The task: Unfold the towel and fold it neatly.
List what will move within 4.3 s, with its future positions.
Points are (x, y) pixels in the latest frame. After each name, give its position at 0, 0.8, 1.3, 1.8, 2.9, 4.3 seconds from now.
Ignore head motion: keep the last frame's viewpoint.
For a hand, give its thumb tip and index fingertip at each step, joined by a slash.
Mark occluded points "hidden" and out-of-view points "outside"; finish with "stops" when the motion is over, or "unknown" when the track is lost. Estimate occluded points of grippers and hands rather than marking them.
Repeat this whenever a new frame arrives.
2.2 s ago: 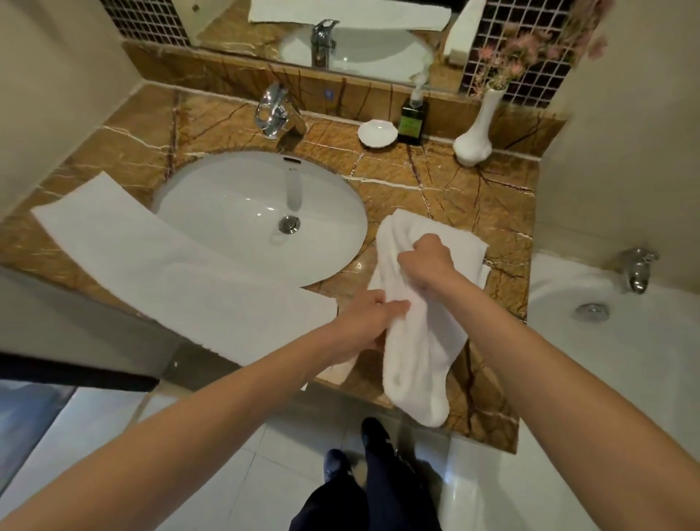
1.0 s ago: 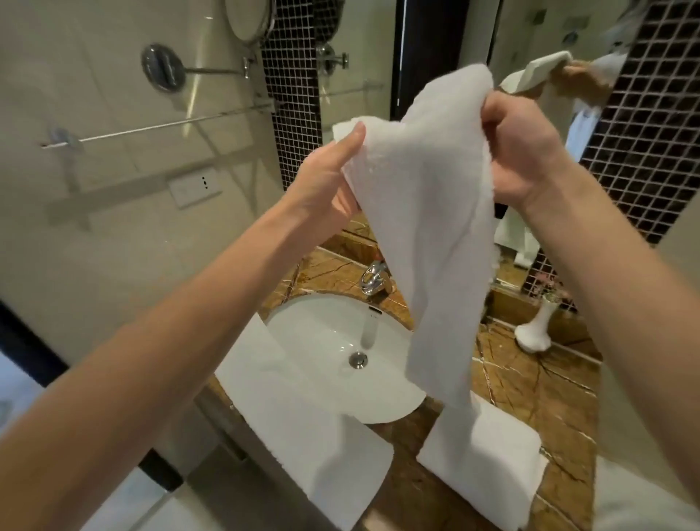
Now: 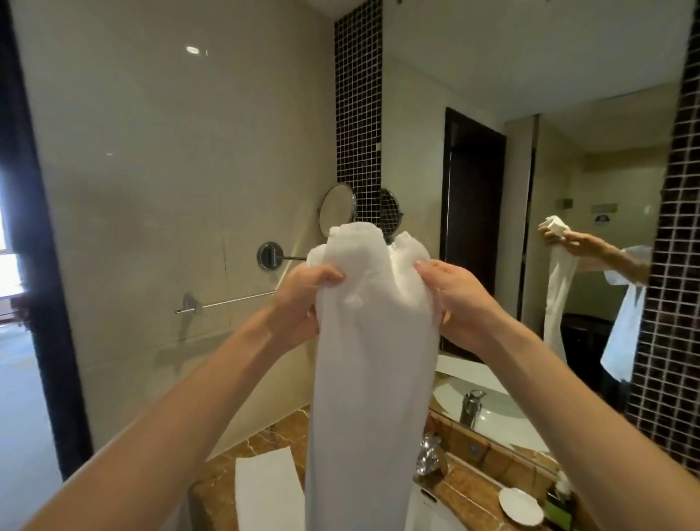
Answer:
white hand towel: (369, 394) (406, 390) (405, 390) (375, 404) (387, 389) (397, 402)
left hand: (345, 280)/(362, 267) (340, 279)/(341, 292) (322, 274)/(329, 298) (294, 247)/(296, 268) (331, 291)/(344, 319) (353, 192)/(345, 196)
right hand: (412, 263)/(398, 271) (422, 256)/(416, 260) (420, 253)/(417, 257) (396, 278)/(393, 275) (385, 231)/(383, 234) (448, 177)/(455, 181)

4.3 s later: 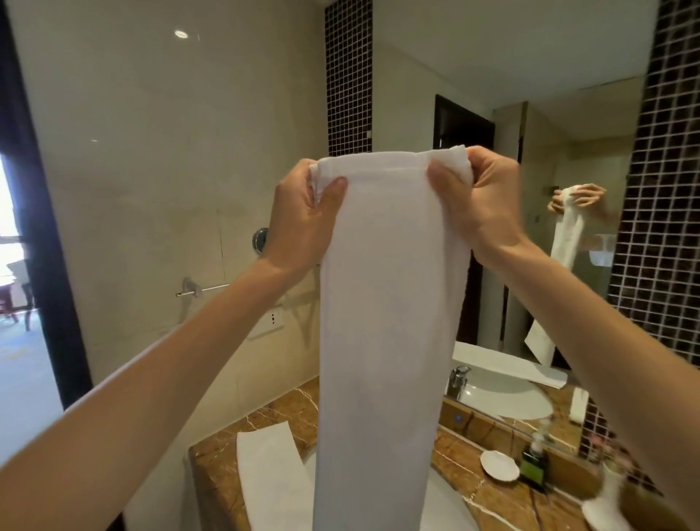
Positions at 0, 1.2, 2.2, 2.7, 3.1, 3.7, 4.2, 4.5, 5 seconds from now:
white hand towel: (385, 356) (352, 472) (283, 465) (283, 461) (289, 463) (314, 492) (340, 480) (352, 466) (354, 401)
left hand: (345, 176)/(339, 179) (306, 331)/(306, 333) (248, 367)/(246, 374) (250, 382)/(249, 387) (264, 381)/(261, 386) (335, 379)/(326, 377) (324, 352)/(329, 360) (325, 318)/(338, 322) (287, 250)/(303, 248)
right hand: (427, 162)/(434, 166) (356, 321)/(356, 324) (292, 351)/(293, 356) (289, 362)/(294, 372) (294, 360)/(296, 367) (317, 365)/(322, 367) (351, 359)/(346, 355) (370, 374)/(353, 377) (364, 304)/(352, 292)

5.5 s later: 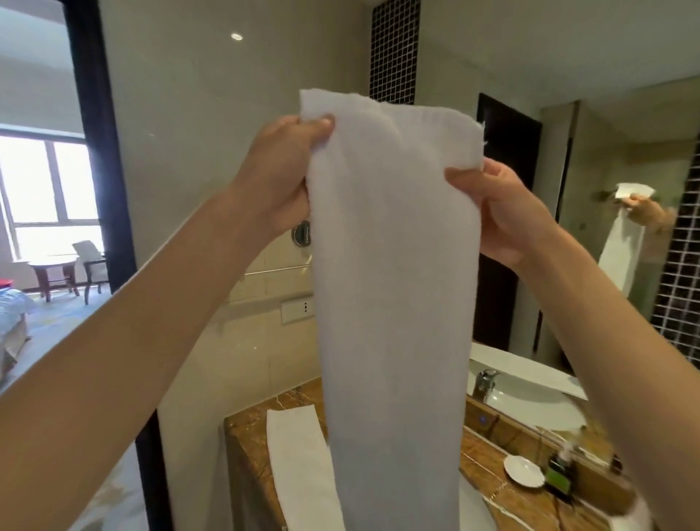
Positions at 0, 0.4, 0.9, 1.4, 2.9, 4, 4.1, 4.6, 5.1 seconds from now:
white hand towel: (396, 334) (410, 355) (358, 433) (323, 433) (299, 444) (305, 463) (305, 463) (300, 456) (300, 463)
left hand: (333, 128)/(355, 128) (348, 186)/(364, 185) (319, 307)/(329, 308) (288, 337)/(297, 337) (266, 393)/(272, 399) (280, 401)/(278, 408) (278, 401)/(276, 409) (272, 403)/(261, 404) (292, 424)/(286, 410)
right hand: (444, 179)/(428, 161) (439, 212)/(420, 200) (381, 318)/(376, 311) (334, 335)/(329, 337) (304, 377)/(304, 382) (317, 396)/(319, 400) (317, 396)/(320, 400) (306, 403)/(314, 398) (296, 424)/(301, 409)

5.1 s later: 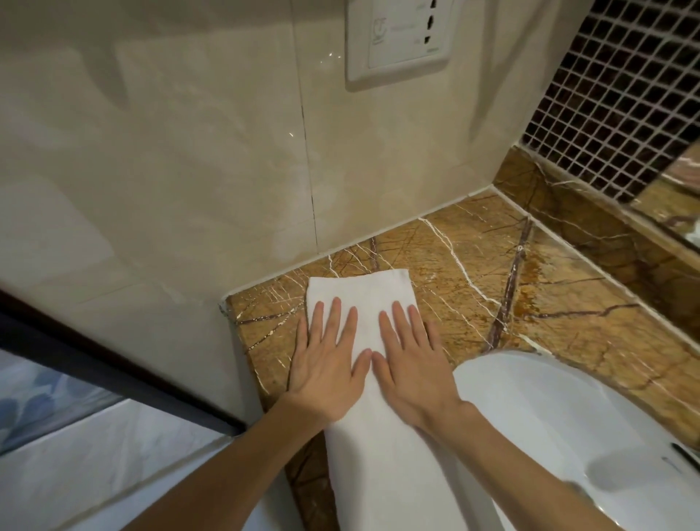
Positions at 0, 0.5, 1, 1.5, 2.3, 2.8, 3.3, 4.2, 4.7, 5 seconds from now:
white hand towel: (385, 443) outside outside outside hidden hidden outside outside outside outside
left hand: (366, 347)/(351, 304) (382, 404)/(358, 351) outside/(379, 476) outside outside outside outside outside outside outside
right hand: (375, 348)/(384, 307) (404, 395)/(413, 351) outside outside outside outside outside outside outside outside

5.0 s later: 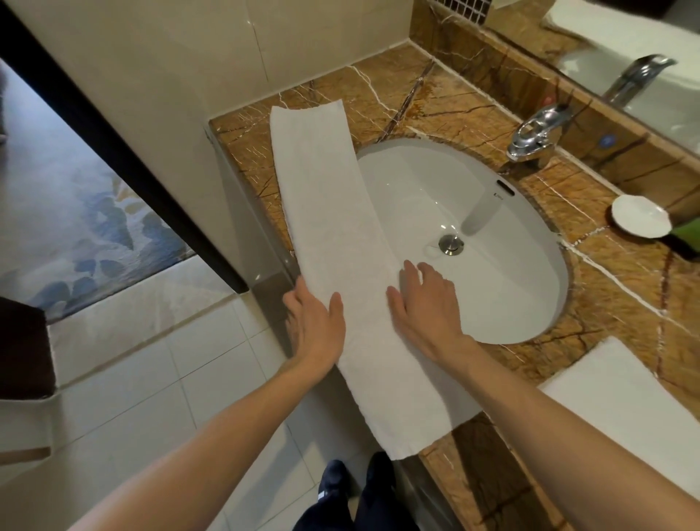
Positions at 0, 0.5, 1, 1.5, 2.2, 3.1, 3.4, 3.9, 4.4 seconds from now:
white hand towel: (345, 268) (349, 264) (359, 250) stops
white embossed hand towel: (632, 407) (632, 407) (632, 407) (607, 437) (602, 442) (479, 363) (480, 357) (466, 372) (475, 370)
left hand: (332, 292)/(305, 278) (368, 302)/(361, 268) (567, 364)/(571, 352) (619, 398)/(628, 384) (621, 376)/(635, 381) (421, 289)/(427, 304) (464, 323)/(460, 325) (513, 334)/(498, 327) (538, 317)/(549, 321)
right hand: (395, 287)/(410, 264) (381, 306)/(387, 271) (603, 366)/(617, 328) outside (635, 482)/(645, 460) (419, 419)/(425, 403) (440, 380)/(445, 376) (491, 378)/(491, 373) (593, 370)/(641, 355)

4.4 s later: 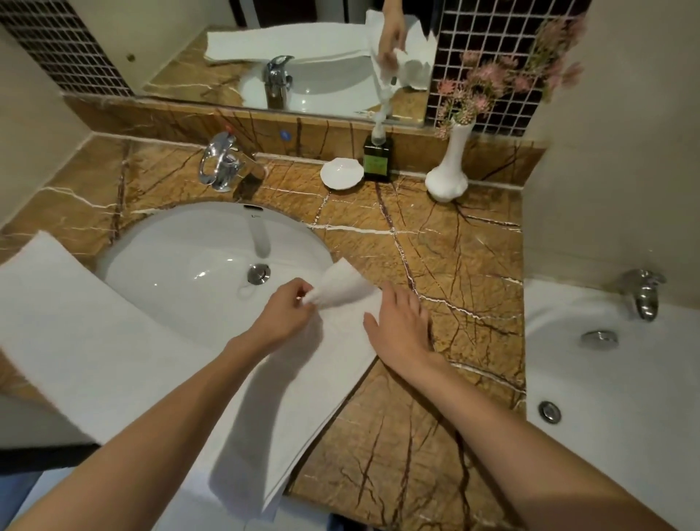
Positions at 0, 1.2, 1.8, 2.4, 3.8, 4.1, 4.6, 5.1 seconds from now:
white embossed hand towel: (301, 378) (239, 398) (163, 406) outside hidden hidden hidden hidden
left hand: (309, 303)/(312, 302) (176, 293)/(207, 253) outside unknown
right hand: (368, 311)/(388, 275) (286, 266)/(269, 259) (260, 100)/(314, 48) outside unknown

